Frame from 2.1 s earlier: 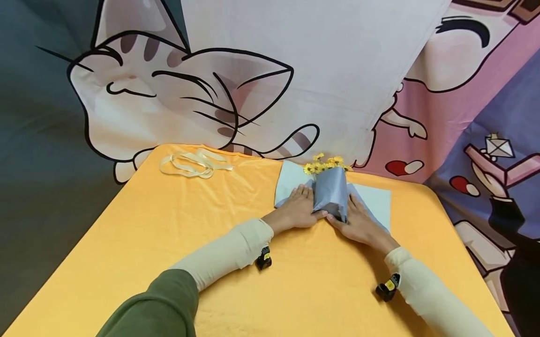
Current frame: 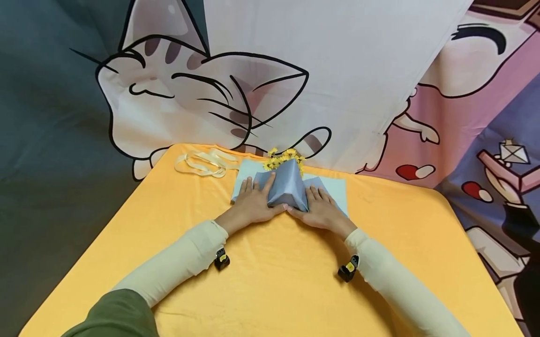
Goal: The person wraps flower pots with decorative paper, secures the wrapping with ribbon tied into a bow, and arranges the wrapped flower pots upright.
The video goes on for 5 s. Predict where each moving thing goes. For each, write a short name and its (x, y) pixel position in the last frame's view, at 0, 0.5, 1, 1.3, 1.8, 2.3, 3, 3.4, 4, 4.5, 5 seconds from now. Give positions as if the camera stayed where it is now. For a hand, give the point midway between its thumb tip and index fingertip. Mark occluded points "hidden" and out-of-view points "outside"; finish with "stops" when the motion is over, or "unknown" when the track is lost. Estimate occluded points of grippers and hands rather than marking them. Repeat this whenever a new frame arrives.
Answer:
left hand: (279, 188) (278, 181) (280, 181) (281, 183) (286, 183) (282, 188) (245, 187) (254, 178) (250, 162) (251, 164) (255, 164)
right hand: (298, 196) (303, 192) (305, 190) (294, 182) (282, 180) stops

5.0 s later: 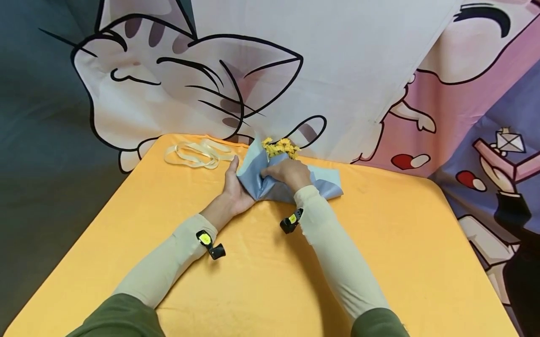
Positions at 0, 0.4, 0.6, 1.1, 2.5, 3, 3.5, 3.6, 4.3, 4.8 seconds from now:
blue wrapping paper: (275, 186) (275, 184) (276, 183) (279, 181) (282, 184) (281, 184) (284, 183) (286, 186) (284, 180) (287, 168)
left hand: (248, 156) (248, 153) (252, 153) (263, 165) (271, 170) (274, 169) (272, 172) (271, 173) (271, 171) (264, 171)
right hand: (274, 174) (274, 169) (277, 163) (283, 169) (287, 177) (289, 179) (288, 158) (274, 156) (286, 148) (266, 191)

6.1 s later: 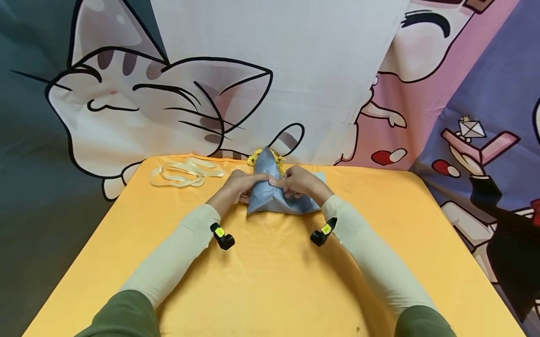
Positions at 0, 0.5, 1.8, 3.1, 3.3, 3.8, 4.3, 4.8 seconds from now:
blue wrapping paper: (274, 191) (280, 189) (282, 189) (283, 189) (283, 188) (285, 183) (282, 182) (278, 183)
left hand: (264, 180) (263, 170) (272, 176) (286, 185) (284, 179) (279, 180) (277, 182) (266, 178)
right hand: (277, 185) (323, 190) (311, 189) (296, 173) (293, 171) (296, 178) (282, 186) (281, 186)

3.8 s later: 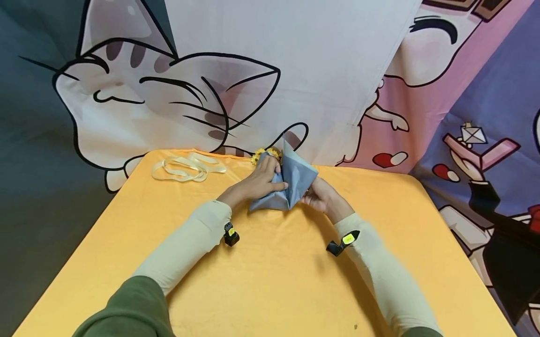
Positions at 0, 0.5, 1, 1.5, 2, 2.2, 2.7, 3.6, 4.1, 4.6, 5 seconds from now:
blue wrapping paper: (289, 182) (285, 180) (281, 181) (275, 180) (273, 180) (272, 180) (271, 182) (269, 180) stops
left hand: (282, 178) (281, 180) (270, 176) (264, 178) (265, 179) (264, 178) (270, 170) (261, 179) (258, 183) (254, 187) (256, 187)
right hand: (299, 177) (285, 184) (284, 184) (278, 189) (278, 189) (278, 188) (275, 184) (271, 182) stops

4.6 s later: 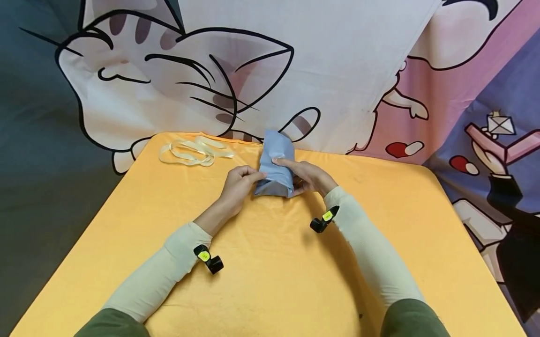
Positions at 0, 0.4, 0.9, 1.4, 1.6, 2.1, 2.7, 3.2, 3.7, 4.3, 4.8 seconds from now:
blue wrapping paper: (276, 167) (276, 166) (276, 166) (276, 167) (276, 167) (276, 169) (277, 169) (280, 173) (281, 184) stops
left hand: (263, 175) (265, 175) (263, 176) (265, 176) (266, 171) (269, 168) (267, 168) (272, 175) (273, 185) (272, 185) (258, 173)
right hand: (278, 168) (278, 167) (277, 167) (278, 168) (279, 168) (279, 169) (273, 174) (275, 183) (281, 191) (278, 192) (277, 193)

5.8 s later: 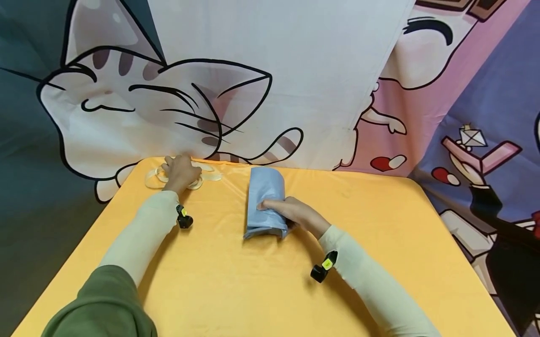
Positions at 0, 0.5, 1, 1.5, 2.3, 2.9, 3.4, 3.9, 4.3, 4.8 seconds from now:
cream ribbon: (186, 174) (190, 174) (187, 175) (195, 178) (195, 178) (195, 178) (198, 179) (214, 179) (226, 180) (233, 179)
left hand: (191, 170) (214, 160) (263, 142) (268, 149) (261, 205) stops
right hand: (264, 213) (265, 214) (263, 213) (263, 212) (261, 212) (279, 193) (283, 180) (317, 163) (337, 178) (365, 180)

